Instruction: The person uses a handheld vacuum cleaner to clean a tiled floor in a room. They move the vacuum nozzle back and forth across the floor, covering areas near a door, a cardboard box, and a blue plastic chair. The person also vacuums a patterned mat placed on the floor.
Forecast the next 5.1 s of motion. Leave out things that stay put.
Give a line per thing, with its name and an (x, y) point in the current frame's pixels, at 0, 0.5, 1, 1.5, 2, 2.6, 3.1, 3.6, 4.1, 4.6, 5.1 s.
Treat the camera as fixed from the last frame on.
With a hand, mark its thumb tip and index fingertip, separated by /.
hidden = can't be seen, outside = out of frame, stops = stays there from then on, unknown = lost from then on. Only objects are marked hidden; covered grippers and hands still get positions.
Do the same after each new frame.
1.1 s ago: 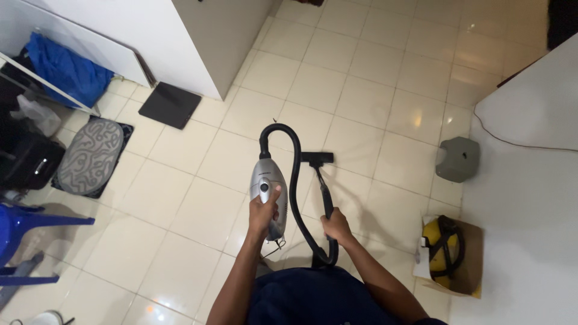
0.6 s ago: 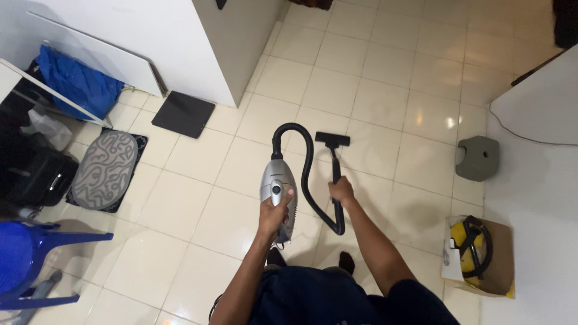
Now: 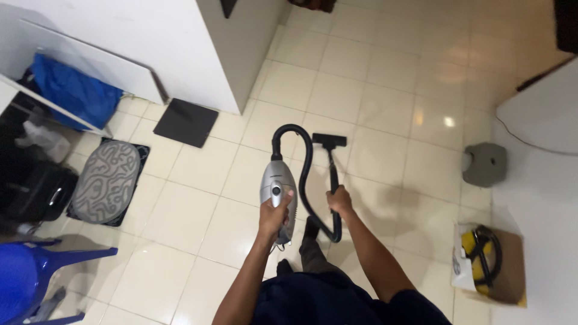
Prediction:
silver handheld vacuum cleaner with black hose and nozzle: (277, 186) (272, 154) (271, 142) (238, 129) (216, 120) (215, 111) (209, 104) (186, 102) (173, 102) (155, 100) (145, 125)
left hand: (292, 192)/(286, 204) (285, 156)/(279, 170) (282, 143)/(275, 157) (240, 129)/(234, 141) (218, 118)/(212, 130) (217, 105)/(210, 119) (210, 98)/(205, 111) (186, 95)/(181, 108) (165, 97)/(159, 107) (149, 96)/(143, 108) (139, 124)/(134, 136)
right hand: (327, 191)/(334, 192) (320, 191)/(328, 194) (322, 141)/(327, 146) (282, 159)/(287, 164) (265, 158)/(271, 161) (269, 129)/(274, 132) (255, 121)/(260, 122) (237, 132)/(243, 134) (236, 110)/(241, 115) (211, 143)/(219, 146) (210, 154)/(216, 156)

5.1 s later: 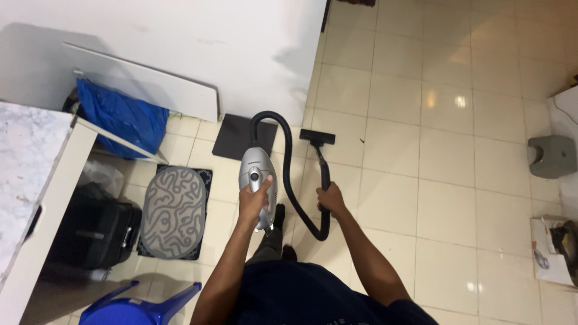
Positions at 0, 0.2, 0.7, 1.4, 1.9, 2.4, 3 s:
silver handheld vacuum cleaner with black hose and nozzle: (257, 172) (255, 184) (241, 200) (190, 197) (168, 191) (137, 185) (118, 173)
left hand: (270, 178)/(265, 191) (269, 191)/(263, 206) (255, 212)/(249, 225) (196, 207)/(190, 222) (167, 201)/(166, 216) (136, 194)/(132, 208) (103, 181)/(101, 198)
right hand: (318, 189)/(322, 189) (305, 212)/(310, 210) (295, 201)/(301, 201) (259, 227)/(266, 225) (239, 213)/(247, 211) (211, 210)/(219, 208) (204, 180)/(209, 182)

